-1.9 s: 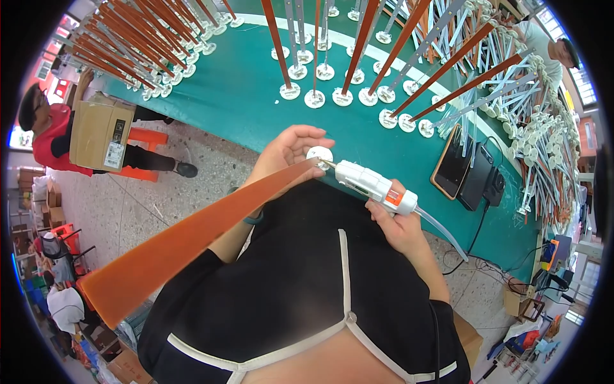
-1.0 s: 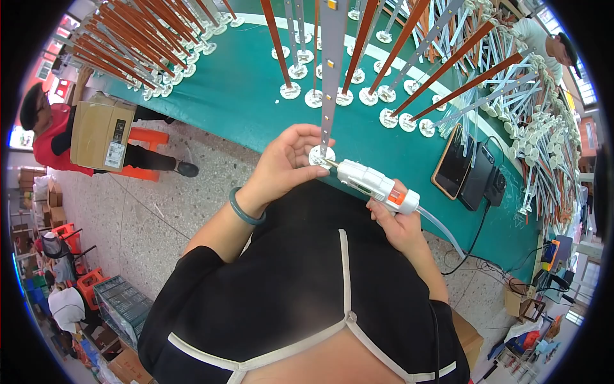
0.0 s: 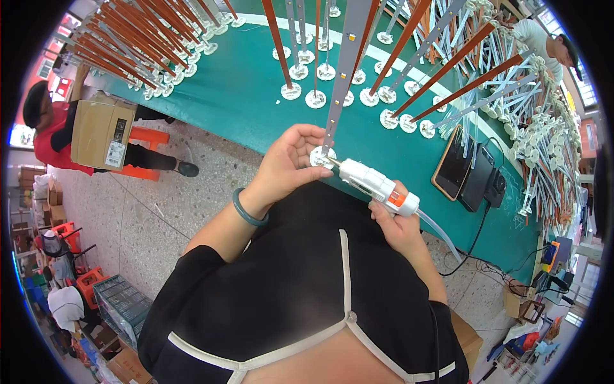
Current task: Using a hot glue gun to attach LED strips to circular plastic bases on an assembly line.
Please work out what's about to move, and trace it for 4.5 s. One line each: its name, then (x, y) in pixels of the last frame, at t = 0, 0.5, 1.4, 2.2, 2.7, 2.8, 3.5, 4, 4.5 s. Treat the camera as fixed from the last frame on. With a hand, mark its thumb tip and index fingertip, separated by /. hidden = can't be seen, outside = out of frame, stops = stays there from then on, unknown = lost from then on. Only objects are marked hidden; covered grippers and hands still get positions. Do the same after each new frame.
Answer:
white hot glue gun with orange trigger: (379, 187) (381, 185) (416, 179) (410, 176) (410, 176) (409, 177) (407, 176) (409, 176) (383, 190)
orange-backed LED strip on round white base: (342, 77) (308, 74) (274, 13) (247, 22) (261, 25) stops
orange-backed LED strip on round white base: hidden hidden hidden hidden hidden hidden (210, 17) (174, 54) (239, 79)
left hand: (328, 173)/(324, 133) (326, 168)/(324, 130) (271, 81)/(258, 60) (281, 77)/(266, 46) (234, 55)/(221, 38) (227, 51)/(215, 37) (235, 58)/(230, 50) (226, 101)/(224, 85) (316, 163)/(314, 127)
right hand: (370, 205)/(375, 198) (374, 202)/(373, 192) (425, 186)/(397, 185) (418, 186)/(392, 183) (418, 187)/(393, 183) (417, 187)/(392, 184) (416, 188)/(391, 183) (410, 190)/(388, 179) (375, 212)/(366, 189)

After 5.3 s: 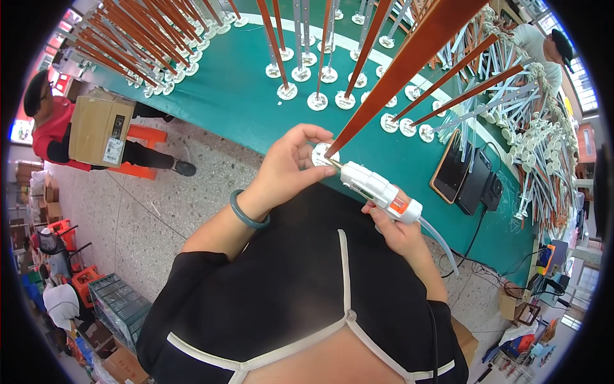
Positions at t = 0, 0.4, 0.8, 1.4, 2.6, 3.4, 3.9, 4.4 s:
white hot glue gun with orange trigger: (381, 192) (383, 193) (384, 192) (385, 193) (411, 184) (406, 181) stops
orange-backed LED strip on round white base: (391, 82) (318, 78) (218, 112) (241, 89) outside outside outside hidden
orange-backed LED strip on round white base: (234, 8) (234, 8) (234, 8) (234, 8) (234, 8) outside outside (170, 51)
left hand: (331, 172)/(329, 136) (331, 170)/(329, 132) (333, 171)/(332, 132) (333, 171)/(334, 132) (272, 48)/(262, 24) (244, 29)/(243, 17) (229, 57)/(220, 51) (222, 82)/(227, 78)
right hand: (370, 209)/(372, 202) (373, 212)/(372, 190) (374, 212)/(373, 191) (373, 212)/(373, 192) (430, 189)/(393, 194) (426, 185)/(390, 191) (423, 187)/(386, 192) (414, 190)/(387, 188)

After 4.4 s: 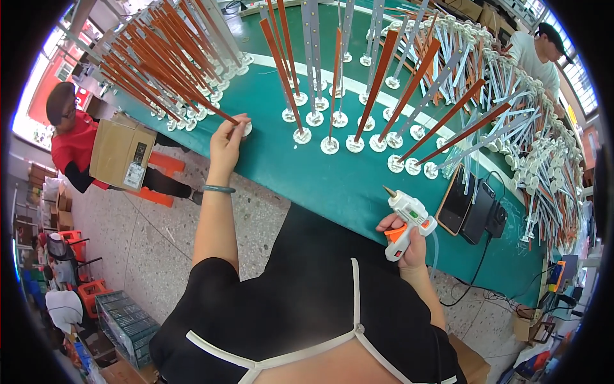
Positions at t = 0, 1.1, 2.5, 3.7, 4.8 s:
white hot glue gun with orange trigger: (411, 217) (406, 214) (410, 194) (438, 201) (444, 217)
orange-backed LED strip on round white base: (197, 98) (167, 202) (376, 212) (416, 216) (433, 231)
left hand: (242, 124)/(246, 120) (159, 190)/(169, 197) (316, 202)/(318, 190) (258, 186)/(261, 177) (305, 181)/(288, 152)
right hand: (418, 225)/(394, 225) (412, 227)/(392, 224) (363, 229)/(384, 202) (398, 221)/(418, 203) (408, 235)/(425, 220)

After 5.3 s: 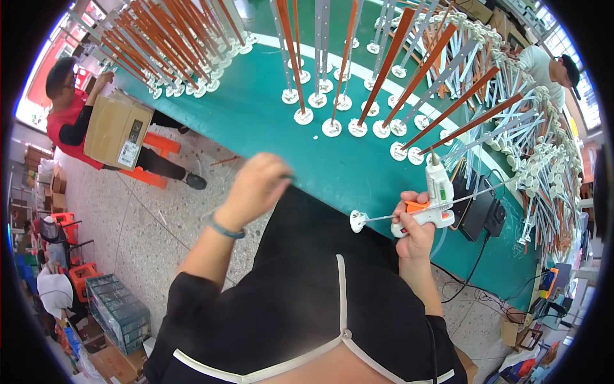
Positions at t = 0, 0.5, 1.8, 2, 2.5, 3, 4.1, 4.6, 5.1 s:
white hot glue gun with orange trigger: (437, 194) (452, 219) (417, 236) (408, 239) stops
orange-backed LED strip on round white base: (432, 207) (454, 229) (416, 135) (462, 198) (462, 168) (459, 191) (409, 144) (407, 142) (399, 140)
left hand: (287, 183)/(287, 171) (214, 227)/(204, 226) (347, 190)/(367, 170) (351, 199)/(364, 172) (357, 209)/(356, 178) (358, 210)/(350, 183) (351, 196)/(368, 175) stops
right hand: (400, 216)/(419, 198) (410, 234)/(432, 217) (419, 257)/(403, 229) (399, 257)/(394, 228) (396, 255)/(391, 236) (386, 254)/(391, 247) (390, 251)/(392, 246) (392, 251)/(392, 244) (393, 250)/(391, 242)

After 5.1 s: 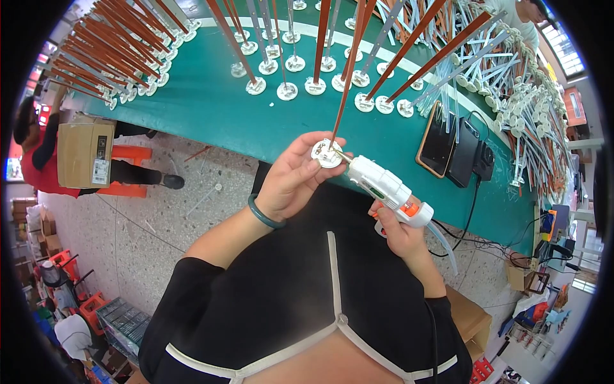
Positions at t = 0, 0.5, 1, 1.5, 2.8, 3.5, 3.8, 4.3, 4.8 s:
white hot glue gun with orange trigger: (389, 191) (424, 159) (436, 165) (433, 172) (478, 184) (448, 176) (451, 180) (438, 177) (431, 173)
orange-backed LED strip on round white base: (349, 77) (361, 75) (354, 51) (332, 46) (349, 59) stops
orange-backed LED strip on round white base: hidden hidden hidden hidden hidden hidden hidden (127, 54) (176, 106)
left hand: (318, 161)/(330, 131) (332, 163)/(323, 124) (334, 133)/(327, 105) (328, 125)/(327, 102) (333, 127)/(339, 118) (134, 255)/(131, 247) (138, 143)/(130, 137) (162, 74)/(159, 79) (228, 142)/(236, 134)
right hand: (376, 208)/(373, 199) (432, 171)/(401, 172) (450, 175)/(423, 173) (441, 184)/(416, 180) (484, 202)/(459, 198) (450, 189)/(428, 180) (451, 191)/(433, 183) (434, 185)/(418, 178) (422, 190)/(410, 176)

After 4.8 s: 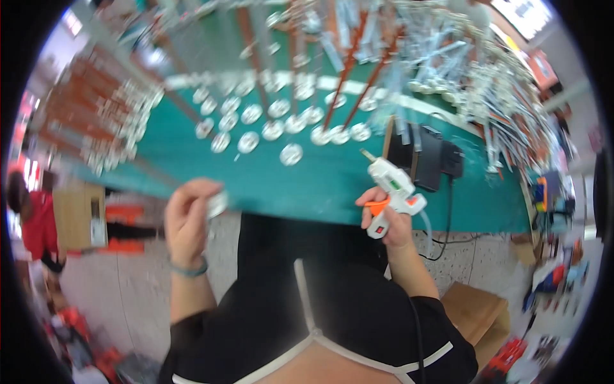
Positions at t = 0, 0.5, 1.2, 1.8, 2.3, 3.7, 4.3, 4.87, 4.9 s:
white hot glue gun with orange trigger: (394, 189) (346, 227) (340, 226) (339, 222) (337, 223) (337, 224) (341, 220) (379, 190) (394, 186)
orange-backed LED strip on round white base: (153, 173) (205, 148) (252, 137) (174, 225) (203, 291) (298, 127) (229, 142) (194, 148) (186, 151)
left hand: (202, 198)/(208, 191) (278, 218)/(268, 180) (281, 218)/(271, 181) (278, 221)/(272, 171) (278, 220)/(271, 169) (281, 220)/(265, 170) (278, 218)/(267, 171) (272, 211)/(263, 176) (268, 207)/(257, 174)
right hand: (388, 208)/(376, 196) (341, 247)/(332, 229) (332, 246)/(329, 233) (332, 245)/(325, 224) (330, 247)/(323, 226) (329, 246)/(322, 225) (333, 240)/(331, 231) (405, 197)/(370, 206) (416, 199)/(382, 204)

